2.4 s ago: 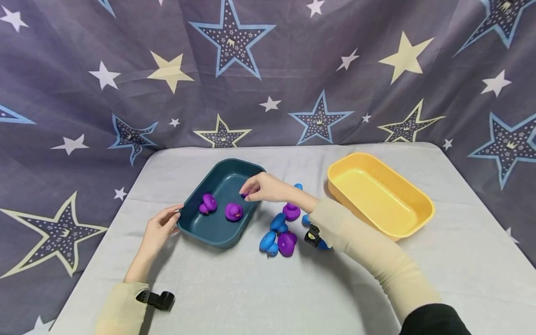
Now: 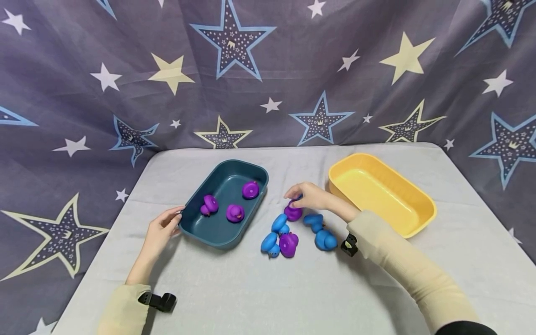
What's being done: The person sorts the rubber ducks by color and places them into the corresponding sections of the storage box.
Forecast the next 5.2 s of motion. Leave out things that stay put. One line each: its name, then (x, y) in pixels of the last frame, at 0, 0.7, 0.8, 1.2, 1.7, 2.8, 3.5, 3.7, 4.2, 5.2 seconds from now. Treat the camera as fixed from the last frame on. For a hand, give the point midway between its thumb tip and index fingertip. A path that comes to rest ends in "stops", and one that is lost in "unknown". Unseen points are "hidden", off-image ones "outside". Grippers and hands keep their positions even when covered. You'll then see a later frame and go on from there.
purple rubber duck: (293, 211) (293, 211) (293, 212) (293, 212) (293, 211) (291, 207) (290, 201) (287, 199) (285, 196) (274, 191)
right hand: (282, 201) (285, 203) (285, 204) (285, 205) (286, 206) (285, 201) (283, 196) (282, 194) (278, 190) (268, 185)

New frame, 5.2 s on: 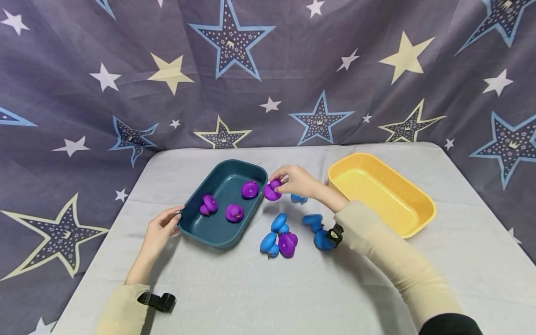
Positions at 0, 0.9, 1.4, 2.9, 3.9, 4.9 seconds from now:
purple rubber duck: (273, 191) (256, 190) (247, 191) (230, 192) (221, 191) (221, 191)
right hand: (267, 185) (250, 184) (241, 185) (224, 186) (227, 188) (242, 200)

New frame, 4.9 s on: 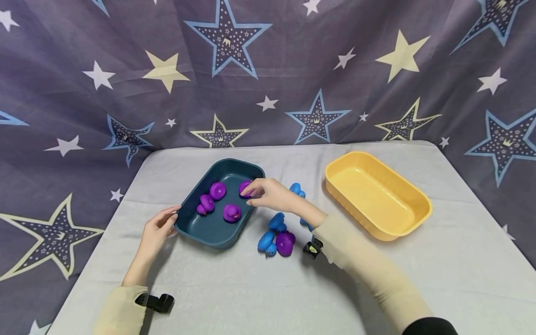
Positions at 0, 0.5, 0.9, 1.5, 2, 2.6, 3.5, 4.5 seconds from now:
right hand: (239, 199) (251, 206) (261, 213) (271, 228) (276, 239) (278, 242) stops

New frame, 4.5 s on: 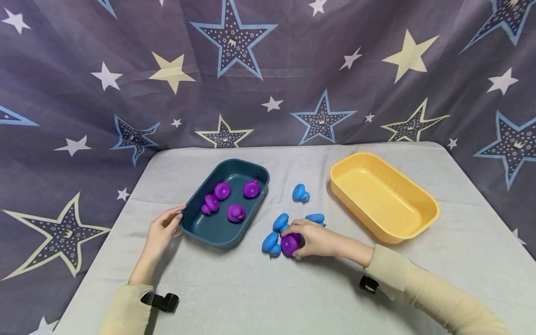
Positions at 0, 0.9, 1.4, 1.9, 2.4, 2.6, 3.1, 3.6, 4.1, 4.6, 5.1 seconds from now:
purple rubber duck: (291, 244) (288, 236) (282, 230) (268, 223) (251, 221) (245, 219) (229, 222) (225, 223) (223, 224) (220, 225) (219, 226)
right hand: (282, 245) (280, 237) (273, 230) (260, 224) (244, 221) (238, 221) (222, 223) (216, 223) (215, 223) (212, 225) (216, 224)

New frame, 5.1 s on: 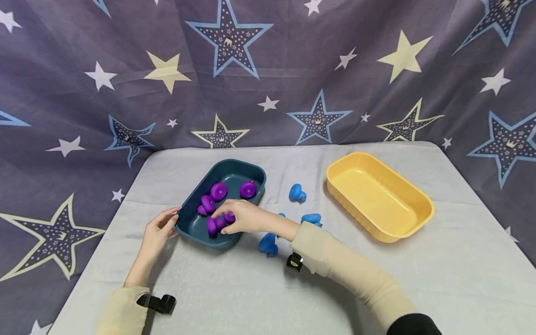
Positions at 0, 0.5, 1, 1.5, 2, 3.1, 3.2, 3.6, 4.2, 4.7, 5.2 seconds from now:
purple rubber duck: (215, 226) (226, 234) stops
left hand: (174, 211) (175, 210) (173, 201) (189, 195) (224, 204) (265, 238) (267, 240) stops
right hand: (213, 225) (223, 221) (249, 215) (279, 206) (316, 195) (403, 184) (408, 184) (414, 187) stops

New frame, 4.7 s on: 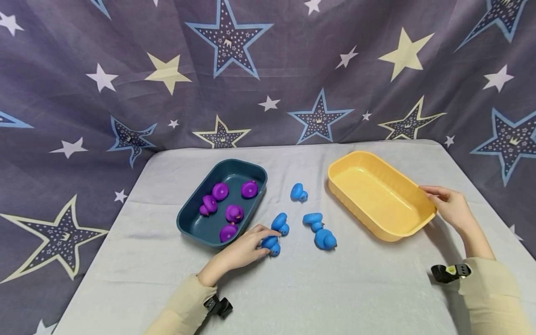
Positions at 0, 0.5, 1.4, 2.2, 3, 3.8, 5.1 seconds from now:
blue rubber duck: (271, 245) (270, 245) (277, 241) (299, 225) (324, 200) (340, 182) (381, 207)
left hand: (270, 241) (267, 243) (272, 239) (294, 223) (319, 198) (335, 181) (332, 183)

